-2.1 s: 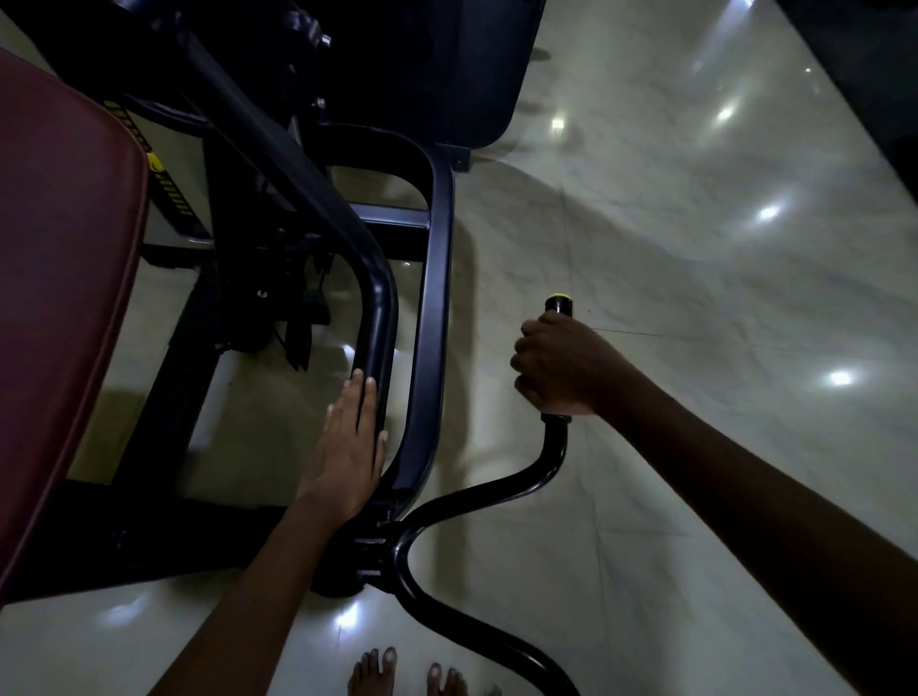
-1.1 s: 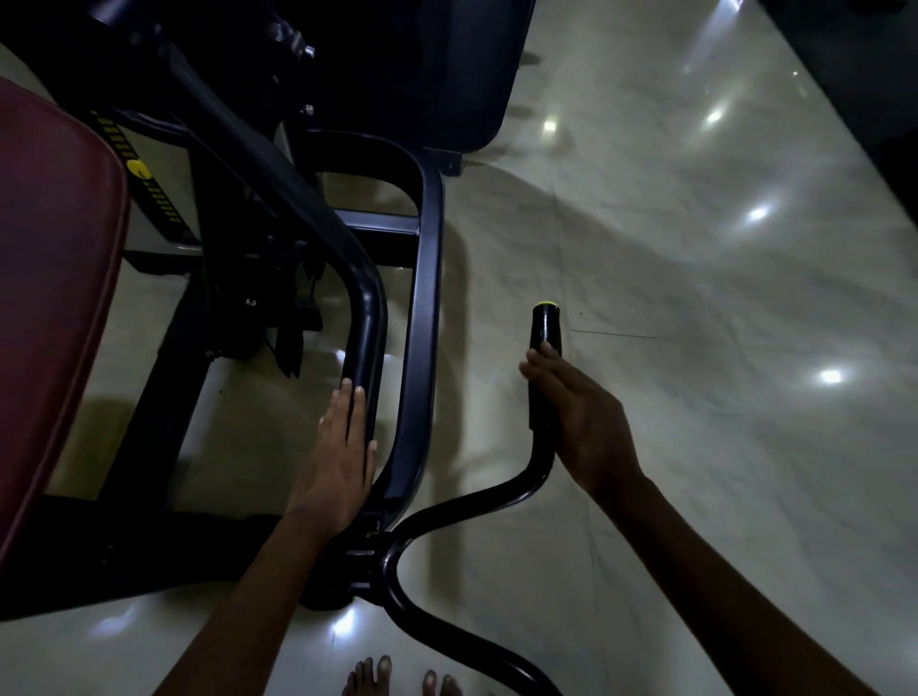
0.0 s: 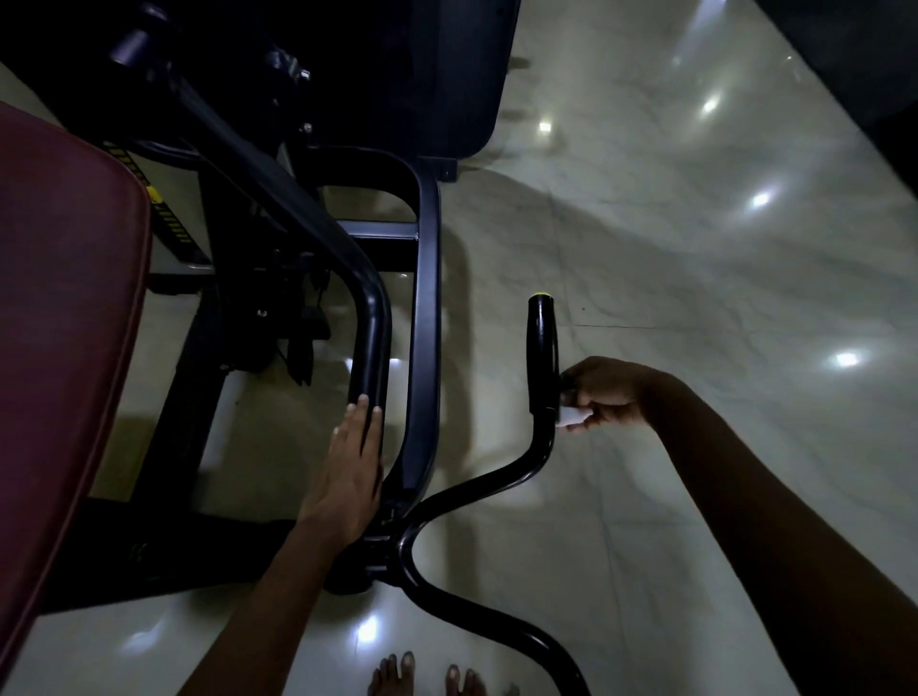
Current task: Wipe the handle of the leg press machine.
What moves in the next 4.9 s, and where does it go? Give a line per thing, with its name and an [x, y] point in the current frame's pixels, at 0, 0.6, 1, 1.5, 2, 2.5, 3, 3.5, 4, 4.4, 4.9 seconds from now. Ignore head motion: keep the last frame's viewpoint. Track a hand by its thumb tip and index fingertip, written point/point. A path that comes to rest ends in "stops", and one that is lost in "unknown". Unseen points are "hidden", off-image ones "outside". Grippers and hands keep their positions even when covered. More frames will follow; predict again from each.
small white wipe: [572, 416] [580, 371] [593, 445] [656, 654] outside outside outside outside outside outside outside
left hand: [374, 462]/[368, 407] [447, 457]/[444, 410] [430, 531]/[441, 470] [498, 678]/[523, 583] outside/[539, 640] outside/[585, 662] outside/[588, 695] outside/[579, 685] [482, 692]/[574, 677] [489, 691]/[575, 673] outside/[574, 674]
right hand: [578, 412]/[548, 405] [575, 366]/[578, 376] [594, 451]/[578, 435] [667, 666]/[649, 648] outside outside outside outside outside outside outside

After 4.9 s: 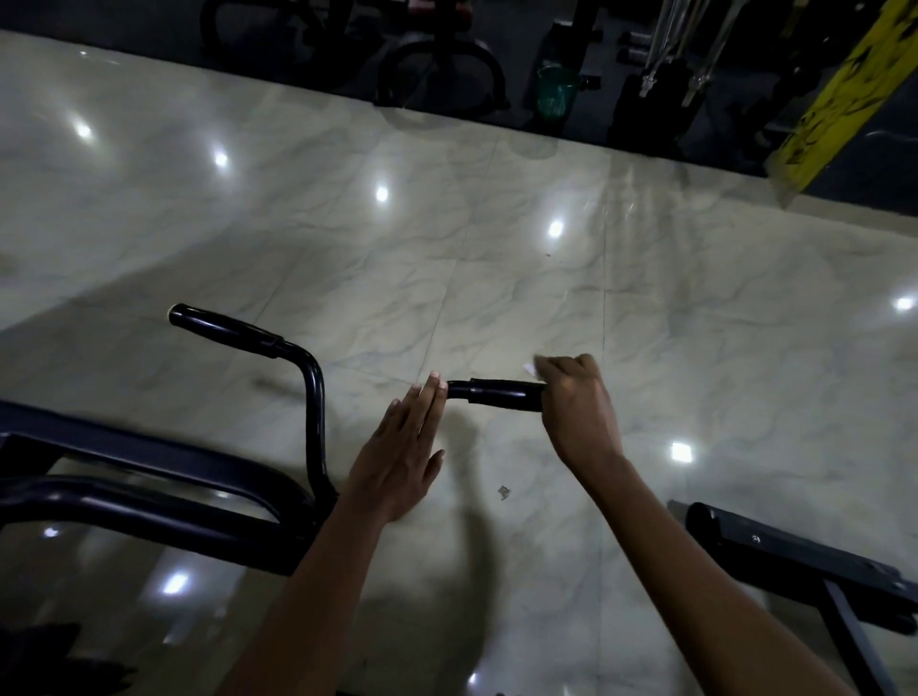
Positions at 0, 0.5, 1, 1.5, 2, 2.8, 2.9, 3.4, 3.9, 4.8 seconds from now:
small white wipe: [534, 367] [529, 363] [524, 359] [519, 357] [515, 354] [530, 401] [553, 407] [480, 403] [544, 383] [549, 416]
right hand: [548, 391]/[530, 369] [513, 394]/[495, 389] [538, 373]/[517, 353] [543, 379]/[525, 376] [535, 377]/[513, 350] [553, 396]/[543, 399] [571, 399]/[562, 408] [494, 407]/[492, 401] [561, 401]/[550, 387] [506, 363]/[545, 413]

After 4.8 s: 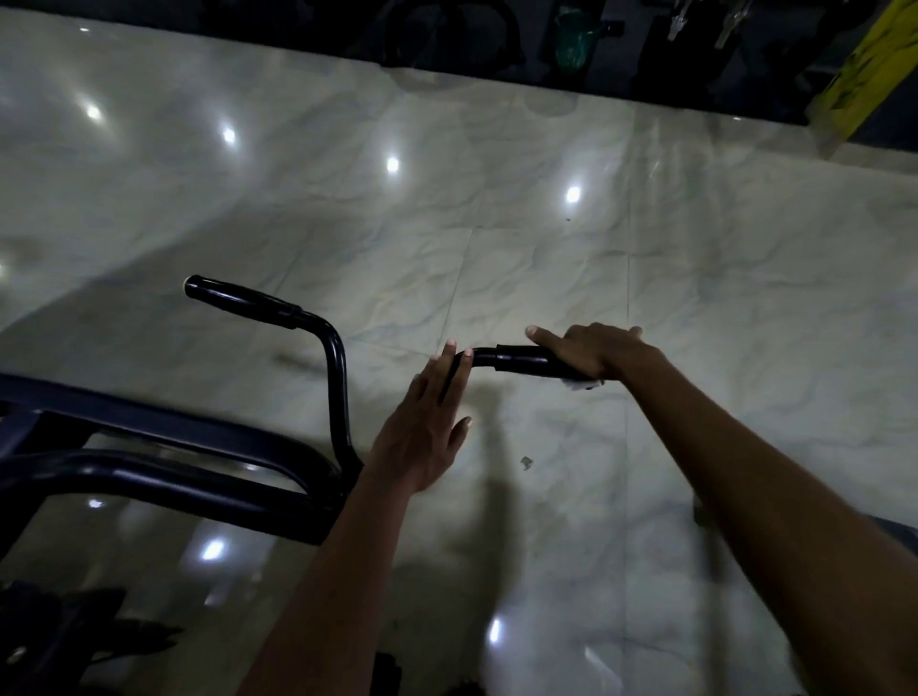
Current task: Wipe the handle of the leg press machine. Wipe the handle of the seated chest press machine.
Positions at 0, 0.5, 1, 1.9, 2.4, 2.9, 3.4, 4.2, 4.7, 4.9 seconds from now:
small white wipe: [582, 383] [609, 303] outside hidden hidden hidden hidden hidden hidden hidden
left hand: [471, 415]/[463, 349] [500, 373]/[478, 322] [855, 243]/[778, 127] unknown
right hand: [536, 329]/[578, 380] [610, 296]/[622, 303] outside unknown

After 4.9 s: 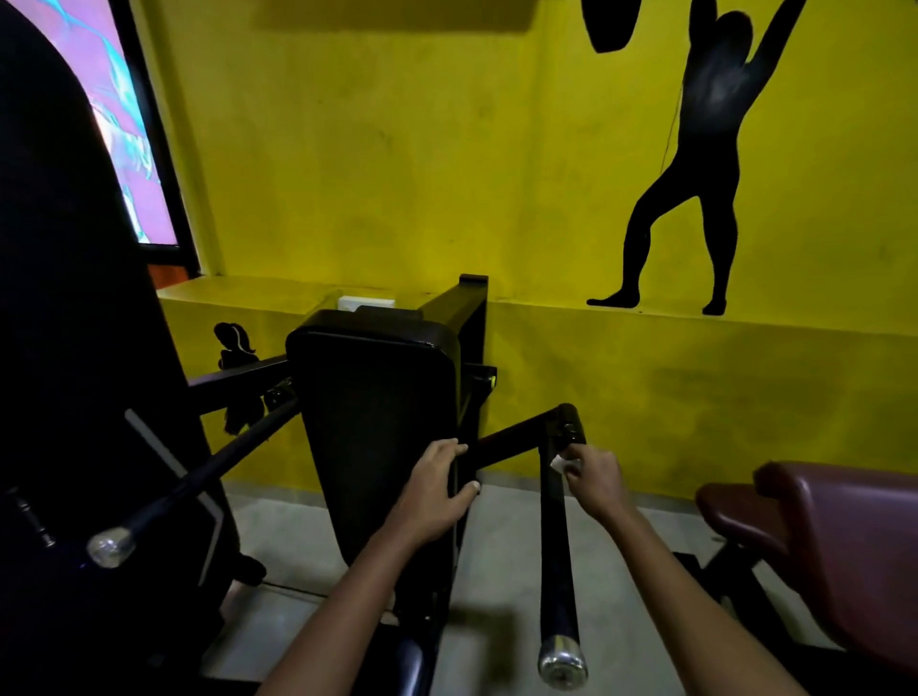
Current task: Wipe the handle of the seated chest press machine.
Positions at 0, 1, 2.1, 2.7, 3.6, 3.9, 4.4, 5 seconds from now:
small white wipe: [564, 464] [563, 464] [543, 455] [549, 502] [560, 446] [561, 449] [564, 477] [569, 505]
left hand: [477, 478]/[467, 439] [447, 396]/[446, 345] [438, 382]/[430, 328] stops
right hand: [569, 464]/[564, 459] [570, 468]/[566, 456] [551, 456]/[547, 455] [557, 513]/[548, 507] [568, 445]/[563, 444] [561, 452]/[560, 451] [557, 475]/[563, 478] [560, 502]/[566, 508]

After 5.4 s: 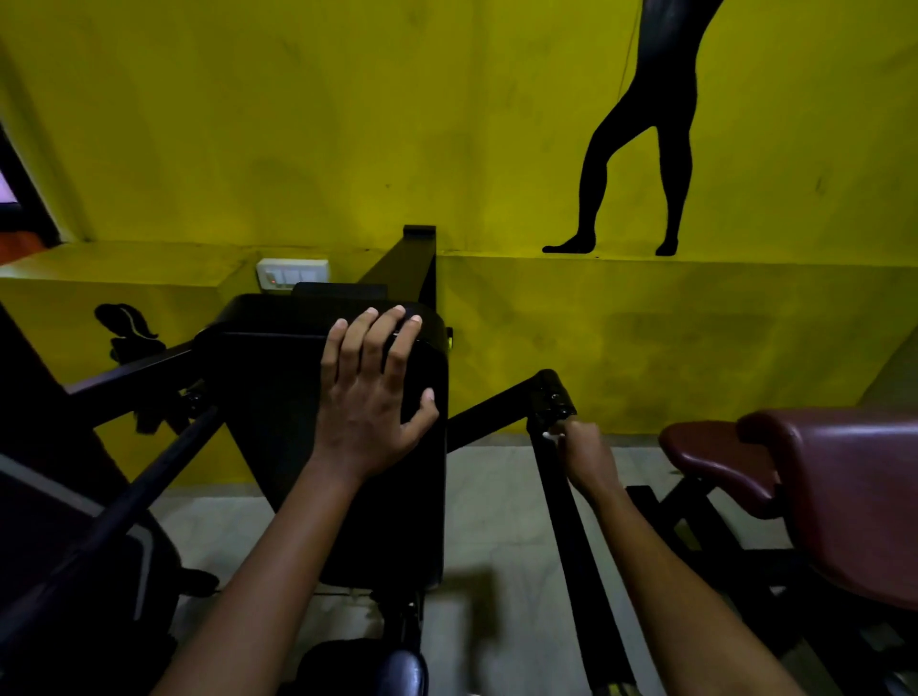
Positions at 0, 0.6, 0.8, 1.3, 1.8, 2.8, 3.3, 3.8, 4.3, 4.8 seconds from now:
small white wipe: [552, 436] [553, 460] [553, 469] [554, 490] [560, 490] [572, 491] hidden hidden hidden hidden
right hand: [551, 437]/[552, 441] [542, 427]/[537, 426] [545, 438]/[539, 435] [561, 500]/[553, 489] [553, 417]/[549, 415] [562, 495]/[575, 502] [526, 418]/[519, 416] [514, 444]/[509, 447] [520, 487]/[515, 490] [508, 430]/[507, 430]

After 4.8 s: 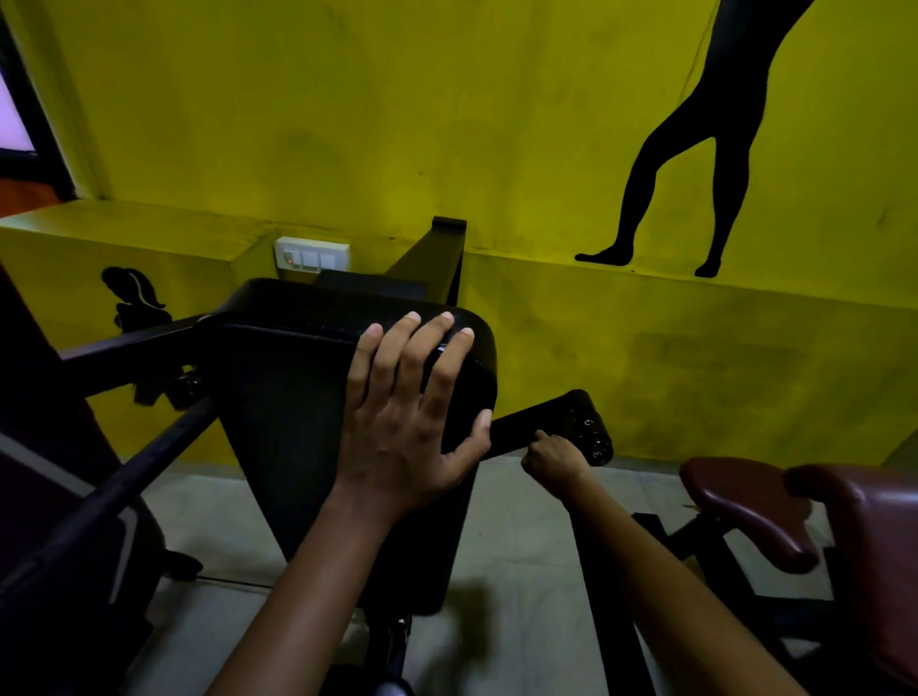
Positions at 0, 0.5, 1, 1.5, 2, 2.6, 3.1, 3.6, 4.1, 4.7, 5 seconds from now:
small white wipe: hidden [562, 491] [580, 483] [597, 477] [605, 513] [591, 455] [581, 487] [596, 484] [605, 526] [590, 506] [603, 535]
right hand: [536, 456]/[532, 455] [527, 496]/[536, 494] [551, 519]/[539, 516] [593, 478]/[598, 483] [619, 519]/[615, 513] [587, 457]/[585, 458] [593, 492]/[589, 479] [598, 479]/[597, 487] [609, 532]/[598, 523] [595, 510]/[587, 507] [617, 536]/[601, 531]

